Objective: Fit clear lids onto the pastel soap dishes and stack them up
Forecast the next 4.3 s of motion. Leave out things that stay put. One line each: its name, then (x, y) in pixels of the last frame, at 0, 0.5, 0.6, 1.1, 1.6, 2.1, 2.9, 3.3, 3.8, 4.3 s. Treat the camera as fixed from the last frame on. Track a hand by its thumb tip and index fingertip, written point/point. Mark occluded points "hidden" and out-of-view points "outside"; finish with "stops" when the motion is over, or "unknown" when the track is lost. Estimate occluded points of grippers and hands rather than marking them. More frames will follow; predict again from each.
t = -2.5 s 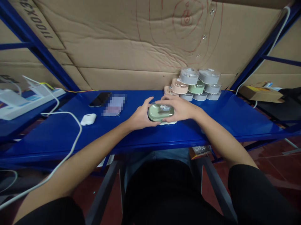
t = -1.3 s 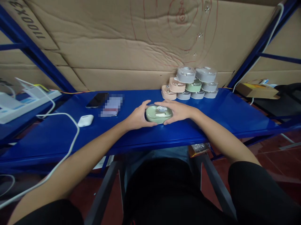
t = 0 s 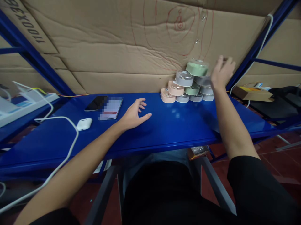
green soap dish body: (197, 69) (195, 69) (195, 69) (180, 69) (168, 69) (165, 65) (158, 119) (159, 120) (161, 119) (145, 109)
clear oval lid: (198, 64) (196, 64) (195, 64) (180, 64) (168, 63) (165, 61) (157, 116) (165, 106) (180, 107) (180, 108)
grey soap dish body: (203, 81) (203, 80) (203, 80) (189, 80) (178, 80) stops
grey soap dish body: (207, 90) (206, 90) (206, 90) (193, 91) (184, 91) stops
grey soap dish body: (208, 97) (207, 97) (206, 97) (195, 98) (187, 98) stops
grey soap dish with lid: (184, 79) (183, 79) (182, 79) (166, 79) (154, 79) stops
green soap dish with lid: (192, 89) (190, 89) (189, 89) (175, 90) (165, 90) stops
peach soap dish with lid: (175, 89) (174, 89) (174, 88) (158, 89) (147, 90) stops
peach soap dish with lid: (167, 96) (166, 96) (166, 96) (151, 98) (141, 97) stops
grey soap dish with lid: (182, 99) (181, 99) (180, 99) (167, 99) (157, 100) stops
grey soap dish with lid: (196, 98) (194, 98) (194, 98) (181, 99) (172, 99) stops
left hand: (151, 115)/(147, 100) (150, 116)/(147, 103) (150, 116)/(148, 103) (148, 115)/(145, 102) (148, 114)/(144, 101) (148, 113)/(146, 102) (156, 129)/(155, 106) (157, 130)/(156, 104) (158, 128)/(162, 121) (145, 116)/(141, 113)

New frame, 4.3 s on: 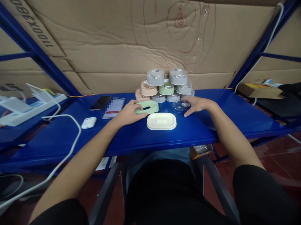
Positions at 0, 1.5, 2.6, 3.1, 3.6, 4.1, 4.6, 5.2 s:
green soap dish body: (147, 108) (146, 108) (163, 120) stops
clear oval lid: (182, 106) hidden (176, 98) (175, 99) (173, 99) (168, 105) (168, 104) (161, 115)
cream soap dish base tray: (161, 121) (161, 121) (161, 121) (163, 132) (163, 131) (163, 130) (163, 129) (164, 127)
left hand: (147, 115)/(143, 112) (149, 116)/(147, 103) (159, 132)/(160, 108) (157, 132)/(162, 111) (157, 132)/(162, 111) (156, 132)/(162, 111) (159, 132)/(160, 110) (161, 131)/(155, 105)

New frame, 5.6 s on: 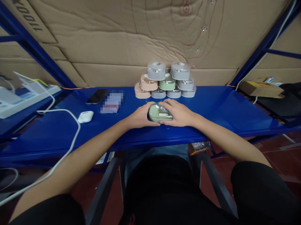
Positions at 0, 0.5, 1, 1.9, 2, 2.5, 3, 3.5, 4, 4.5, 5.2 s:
green soap dish body: (161, 114) (202, 112) (211, 91) (205, 89) stops
clear oval lid: (161, 111) (203, 109) (211, 88) (205, 86) stops
grey soap dish body: (180, 72) (180, 72) (180, 72) (179, 71) (178, 70) (176, 79) (159, 111) (161, 112) (156, 101) (147, 101) (163, 114)
clear oval lid: (180, 66) (180, 66) (180, 66) (180, 67) (178, 66) (177, 76) (159, 108) (179, 96) (181, 104) (181, 104) (181, 101)
left hand: (161, 125)/(158, 104) (160, 123)/(158, 106) (159, 122)/(158, 104) (160, 122)/(158, 105) (160, 122)/(158, 104) (158, 114)/(153, 95) (159, 121)/(154, 99) (160, 122)/(160, 109) (154, 108)/(154, 105) (147, 108)/(142, 105) (160, 122)/(159, 110)
right hand: (159, 124)/(156, 105) (201, 119)/(200, 103) (212, 86)/(215, 85) (177, 68)/(187, 60) (171, 68)/(180, 61) (176, 89)/(179, 69) (162, 123)/(154, 101) (177, 106)/(175, 96) (183, 115)/(176, 99) (184, 115)/(176, 99) (181, 112)/(178, 96)

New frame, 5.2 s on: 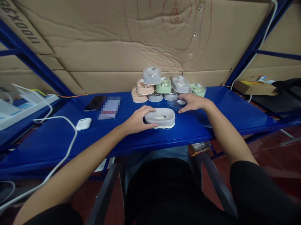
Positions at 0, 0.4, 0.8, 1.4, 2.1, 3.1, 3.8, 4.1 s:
green soap dish body: (198, 91) (198, 91) (198, 91) (198, 91) (198, 91) (198, 91) (190, 92) (188, 91)
clear oval lid: (198, 87) (198, 87) (198, 87) (198, 87) (198, 87) (198, 87) (190, 87) (188, 87)
grey soap dish body: (160, 117) (161, 117) (161, 118) (159, 118) (160, 117) (213, 91) (202, 90) (199, 90)
clear oval lid: (177, 104) (172, 97) (169, 100) (159, 115) (160, 114) (213, 88) (201, 86) (199, 87)
grey soap dish body: (181, 85) (181, 85) (181, 85) (181, 85) (181, 85) (181, 85) (173, 86) (171, 86)
clear oval lid: (181, 80) (181, 80) (181, 80) (181, 80) (181, 80) (181, 80) (173, 81) (171, 81)
grey soap dish body: (184, 95) (184, 95) (184, 95) (184, 95) (184, 95) (184, 95) (177, 96) (174, 93)
grey soap dish with lid: (151, 76) (151, 76) (151, 76) (151, 76) (151, 76) (151, 76) (142, 76) (140, 76)
green soap dish with lid: (163, 86) (163, 86) (163, 86) (163, 86) (163, 86) (163, 86) (155, 86) (153, 86)
peach soap dish with lid: (145, 87) (145, 87) (145, 87) (145, 87) (145, 87) (145, 87) (136, 88) (134, 88)
peach soap dish with lid: (139, 96) (139, 96) (139, 96) (139, 96) (139, 96) (139, 96) (130, 97) (128, 97)
grey soap dish with lid: (155, 97) (155, 97) (155, 97) (155, 97) (155, 97) (155, 97) (147, 98) (145, 98)
grey soap dish with lid: (170, 96) (170, 96) (170, 96) (170, 96) (170, 96) (170, 96) (163, 97) (161, 96)
left hand: (157, 125)/(156, 113) (157, 128)/(155, 105) (158, 129)/(156, 105) (158, 128)/(154, 105) (158, 128)/(155, 107) stops
right hand: (178, 113)/(174, 99) (170, 110)/(168, 91) (168, 112)/(165, 93) (160, 126)/(154, 108) (160, 126)/(157, 108) (216, 86)/(218, 85) (203, 85)/(204, 85) (203, 82)/(208, 80)

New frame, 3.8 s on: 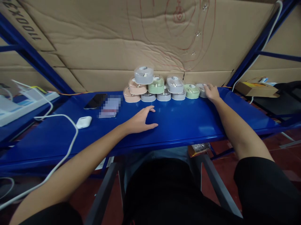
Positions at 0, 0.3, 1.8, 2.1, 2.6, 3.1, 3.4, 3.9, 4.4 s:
grey soap dish body: (175, 86) (173, 86) (159, 117) (159, 117) (145, 101) (145, 105) (158, 114) (160, 118) (158, 117)
clear oval lid: (175, 81) (173, 81) (159, 112) (178, 96) (176, 105) (176, 105) (176, 105) (172, 98) (157, 112)
cream soap dish base tray: hidden hidden (165, 126) (160, 120) (160, 120) (160, 120) (160, 120) (164, 127) (164, 125)
left hand: (158, 124)/(156, 107) (158, 124)/(156, 107) (158, 128)/(154, 101) (159, 126)/(160, 118) (147, 106)/(144, 106) (147, 112)/(142, 108) (155, 123)/(154, 115) (158, 128)/(156, 105) (157, 129)/(150, 98)
right hand: (204, 86)/(205, 85) (204, 82)/(209, 81) (163, 124)/(153, 104) (174, 103)/(174, 95) (179, 116)/(173, 99) (179, 116)/(173, 100) (175, 115)/(172, 101) (169, 109)/(167, 93) (156, 124)/(151, 104)

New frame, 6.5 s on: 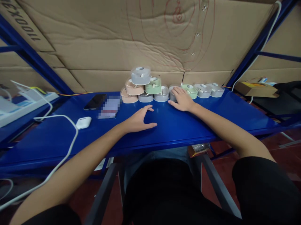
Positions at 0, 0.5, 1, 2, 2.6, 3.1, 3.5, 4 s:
grey soap dish body: (174, 94) (174, 114) (157, 117) (145, 106) (161, 119) (159, 120) (158, 119) (162, 118)
clear oval lid: (174, 90) (174, 110) (169, 101) (181, 105) (181, 104) (159, 117) (158, 116) (162, 115)
cream soap dish base tray: hidden hidden (163, 127) (159, 121) (159, 121) (162, 125) (165, 129) hidden
left hand: (157, 124)/(154, 107) (158, 127)/(154, 105) (158, 129)/(156, 104) (148, 113)/(142, 111) (157, 130)/(158, 113) (158, 130)/(154, 101) (158, 131)/(155, 102) (156, 125)/(155, 108)
right hand: (166, 102)/(170, 91) (172, 119)/(171, 105) (168, 113)/(163, 98) (180, 116)/(177, 100) (179, 113)/(177, 100) (160, 129)/(151, 110) (159, 127)/(151, 110) (162, 129)/(157, 110)

